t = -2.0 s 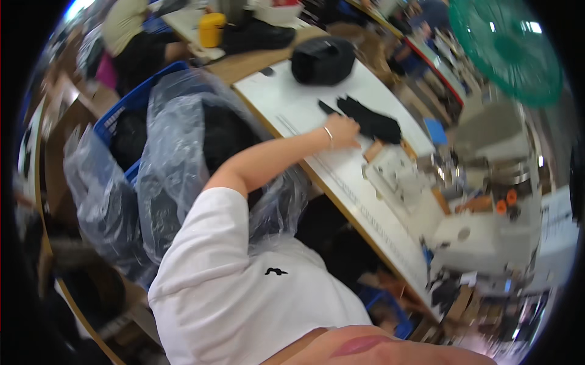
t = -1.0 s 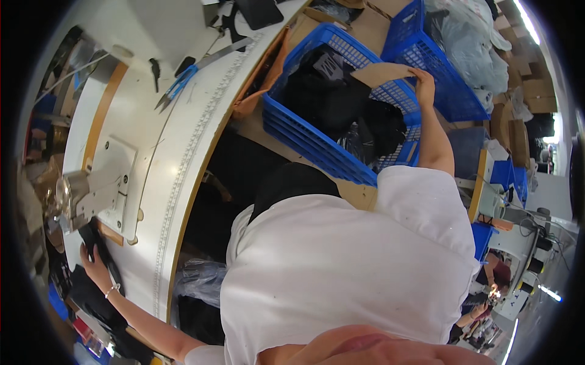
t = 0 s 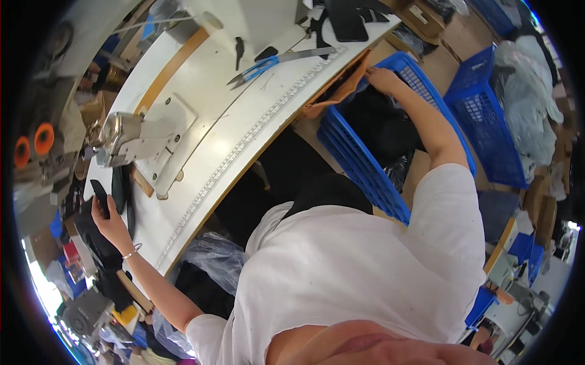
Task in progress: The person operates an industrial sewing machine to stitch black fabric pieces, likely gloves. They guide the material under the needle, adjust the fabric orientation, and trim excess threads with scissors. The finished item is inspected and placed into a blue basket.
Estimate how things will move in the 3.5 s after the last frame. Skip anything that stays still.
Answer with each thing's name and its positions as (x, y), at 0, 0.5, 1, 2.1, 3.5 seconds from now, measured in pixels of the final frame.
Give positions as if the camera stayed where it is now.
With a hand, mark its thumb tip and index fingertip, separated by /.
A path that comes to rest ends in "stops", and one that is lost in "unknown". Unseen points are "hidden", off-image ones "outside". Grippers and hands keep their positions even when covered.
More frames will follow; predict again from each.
long black fabric panel: (101, 199) (140, 198) (199, 201) (112, 180) (110, 179)
black fabric shoe upper: hidden hidden (279, 76) (134, 131) (132, 132)
left hand: (107, 197)/(96, 196) (150, 200)/(129, 188) (201, 216)/(197, 175) (126, 179)/(115, 162) (121, 172)/(110, 158)
right hand: (372, 78)/(365, 73) (388, 82)/(388, 82) (317, 77)/(283, 59) (151, 138)/(132, 146) (149, 133)/(130, 139)

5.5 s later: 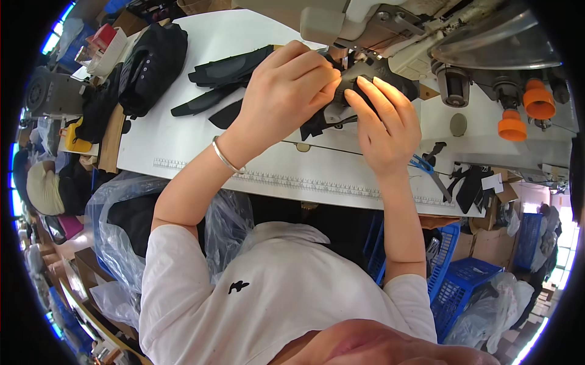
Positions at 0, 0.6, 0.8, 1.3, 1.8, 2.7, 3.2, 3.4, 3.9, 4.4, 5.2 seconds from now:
long black fabric panel: (236, 112) (266, 146) (272, 148) (295, 140) (298, 144) (294, 144) (306, 148) (304, 145) (304, 135) (300, 116) (321, 68)
black fabric shoe upper: (361, 89) (360, 104) (360, 102) (359, 101) (359, 101) (361, 103) (362, 104) (362, 102) (359, 98) (359, 95) (362, 85)
left hand: (326, 78)/(332, 73) (341, 85)/(344, 81) (343, 86)/(344, 80) (310, 100)/(334, 84) (314, 111)/(330, 104) (313, 114)/(329, 104) (320, 113)/(338, 103) (319, 111)/(337, 100) (320, 100)/(338, 89) (309, 94)/(339, 77) (344, 107)/(354, 88)
right hand: (359, 109)/(354, 93) (382, 90)/(369, 80) (387, 89)/(372, 79) (346, 131)/(363, 92) (345, 135)/(360, 97) (342, 137)/(361, 104) (354, 133)/(368, 98) (355, 130)/(367, 95) (358, 114)/(368, 85) (355, 102)/(367, 71) (356, 112)/(364, 93)

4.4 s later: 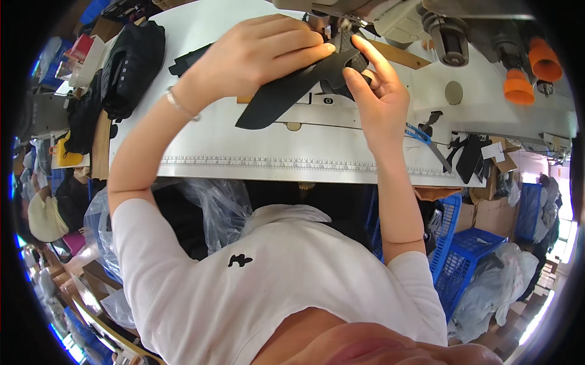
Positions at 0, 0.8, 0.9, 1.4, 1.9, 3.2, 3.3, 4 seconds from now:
long black fabric panel: (285, 93) (302, 41) (301, 40) (302, 38) (300, 34) (285, 72) (284, 69) (271, 49)
black fabric shoe upper: (346, 66) (348, 55) (347, 54) (345, 49) stops
left hand: (292, 69)/(322, 49) (331, 79)/(339, 58) (330, 81)/(337, 60) (330, 82)/(337, 63) (333, 77)/(340, 55) (332, 65)/(338, 64) (330, 63)/(336, 64) (338, 68)/(330, 59)
right hand: (343, 73)/(353, 40) (345, 83)/(351, 64) (345, 83)/(351, 62) (346, 83)/(355, 55) (351, 76)/(360, 48) (365, 28)/(372, 27) (366, 28)/(372, 27) (374, 41)/(375, 27)

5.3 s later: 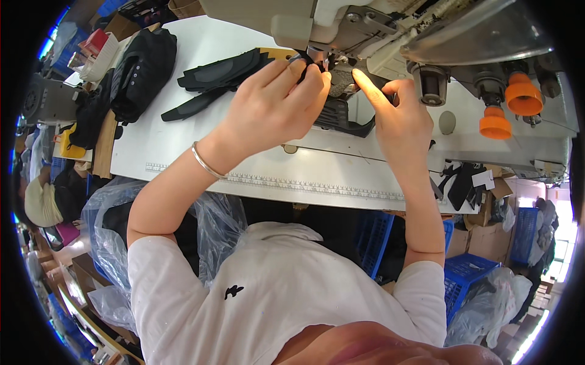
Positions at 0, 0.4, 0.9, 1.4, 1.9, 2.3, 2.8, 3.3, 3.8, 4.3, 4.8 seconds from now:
long black fabric panel: (302, 60) (302, 59) (298, 66) (300, 58) (306, 53) hidden hidden hidden (274, 36) (270, 41) (264, 47)
black fabric shoe upper: (346, 102) (349, 106) (348, 100) (337, 122) (313, 124) (305, 128) (303, 131) (307, 130) (340, 110) (343, 110) (345, 106)
left hand: (306, 85)/(319, 78) (307, 98)/(326, 76) (315, 97)/(320, 80) (305, 91)/(321, 75) (293, 88)/(313, 75) (291, 79)/(312, 68) (288, 72)/(312, 61) (286, 72)/(309, 63) (310, 98)/(319, 86) (310, 99)/(317, 91) (320, 95)/(322, 90)
right hand: (385, 102)/(357, 75) (383, 103)/(357, 74) (381, 109)/(355, 78) (375, 122)/(354, 83) (362, 128)/(353, 87) (359, 123)/(351, 82) (356, 120)/(350, 80) (364, 108)/(357, 76) (374, 78)/(371, 65) (371, 76)/(376, 70) (367, 69)/(373, 66)

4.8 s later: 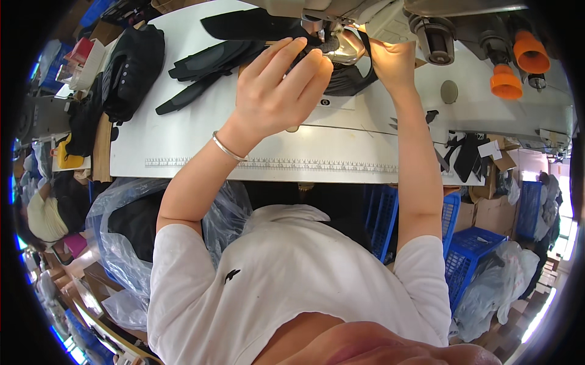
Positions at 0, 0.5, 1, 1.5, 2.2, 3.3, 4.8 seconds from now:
long black fabric panel: (254, 26) (275, 20) (257, 19) (279, 24) (260, 14) (255, 17) (251, 18)
black fabric shoe upper: (344, 78) (331, 85) (315, 75) (334, 89) (339, 89) (335, 86) (335, 85)
left hand: (317, 69)/(319, 62) (260, 37)/(260, 29) (238, 32)/(227, 12) (332, 254)/(346, 269) (310, 65)/(311, 47) (306, 62)/(314, 51) (303, 63)/(317, 50)
right hand: (362, 41)/(369, 38) (373, 54)/(368, 44) (314, 92)/(322, 69) (549, 248)/(550, 234) unknown

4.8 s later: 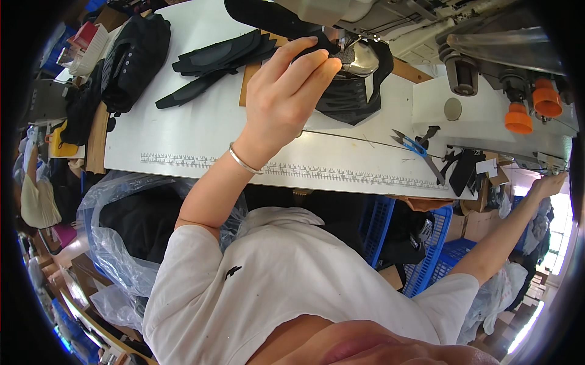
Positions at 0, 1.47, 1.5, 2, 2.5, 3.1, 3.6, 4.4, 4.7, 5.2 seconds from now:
left hand: (316, 70)/(332, 59) (320, 72)/(327, 61) (320, 72)/(327, 61) (320, 75)/(331, 62) (319, 75)/(333, 62) (319, 76)/(331, 63) (321, 73)/(333, 60) (328, 66)/(333, 56) (328, 65)/(333, 55) (254, 21)/(249, 3)
right hand: (564, 172)/(563, 169) (564, 173)/(563, 167) (564, 173)/(562, 167) (564, 168)/(561, 163) (566, 169)/(565, 167) (564, 169)/(562, 165) (561, 173)/(558, 169) (561, 174)/(557, 170) (559, 174)/(555, 167) (486, 163)/(496, 154)

